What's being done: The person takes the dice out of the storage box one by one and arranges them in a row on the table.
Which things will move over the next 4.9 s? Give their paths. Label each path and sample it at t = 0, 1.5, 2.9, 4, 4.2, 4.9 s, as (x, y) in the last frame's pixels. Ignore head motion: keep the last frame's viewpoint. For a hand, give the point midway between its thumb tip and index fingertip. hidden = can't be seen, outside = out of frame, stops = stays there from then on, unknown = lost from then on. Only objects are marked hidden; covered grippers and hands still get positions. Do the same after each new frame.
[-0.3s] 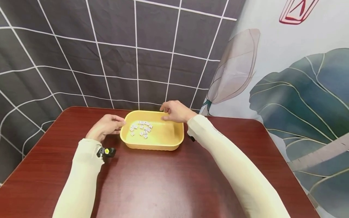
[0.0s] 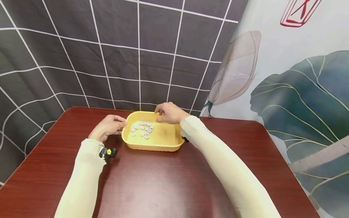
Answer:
small white die: hidden (152, 128) (172, 120) (191, 133) stops
right hand: (158, 117) (156, 128) (176, 122) (194, 135) (194, 137) (190, 131)

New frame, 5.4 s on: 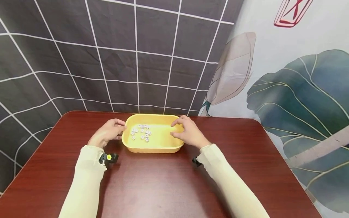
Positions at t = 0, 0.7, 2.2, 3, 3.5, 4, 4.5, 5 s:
small white die: (150, 134) (150, 134) (151, 133) (161, 132) (177, 131) (189, 131) (195, 132) (195, 135)
right hand: (173, 131) (154, 134) (153, 136) (164, 134) (179, 134) (191, 133) (197, 134) (198, 136)

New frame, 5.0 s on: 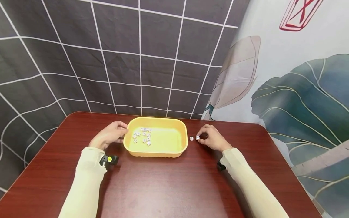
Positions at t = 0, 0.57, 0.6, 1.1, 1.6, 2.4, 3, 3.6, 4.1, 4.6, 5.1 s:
small white die: (149, 144) (149, 144) (149, 144) (149, 144) (149, 144) (149, 144) (149, 142) (150, 141) (155, 140) (166, 137) (178, 135)
right hand: (200, 140) (199, 140) (198, 140) (197, 137) (189, 133) (163, 137) (150, 144) (152, 144) (157, 142) (168, 139) (181, 137)

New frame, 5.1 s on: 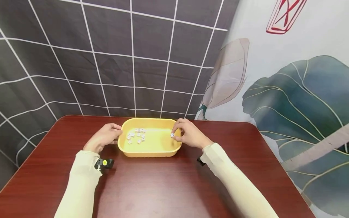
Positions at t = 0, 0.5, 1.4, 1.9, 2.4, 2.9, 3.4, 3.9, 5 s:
small white die: (172, 135) (186, 133) (194, 137) stops
right hand: (175, 137) (188, 135) (197, 139) (197, 140) (193, 136) (182, 133) (170, 134) (156, 136) (146, 143)

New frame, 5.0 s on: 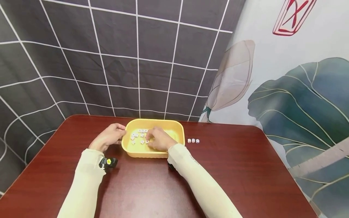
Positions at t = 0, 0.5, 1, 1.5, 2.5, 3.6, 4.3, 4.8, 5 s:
small white die: (147, 142) (147, 142) (147, 142) (147, 142) (169, 135) (201, 135) (203, 140) stops
right hand: (149, 143) (149, 143) (150, 145) (149, 145) (172, 138) (204, 138) (205, 142) stops

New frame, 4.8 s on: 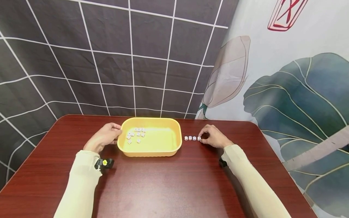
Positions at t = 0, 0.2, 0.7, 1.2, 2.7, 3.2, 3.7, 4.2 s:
right hand: (202, 140) (202, 140) (201, 136) (190, 131) (145, 142) (142, 144) (141, 143) (146, 141)

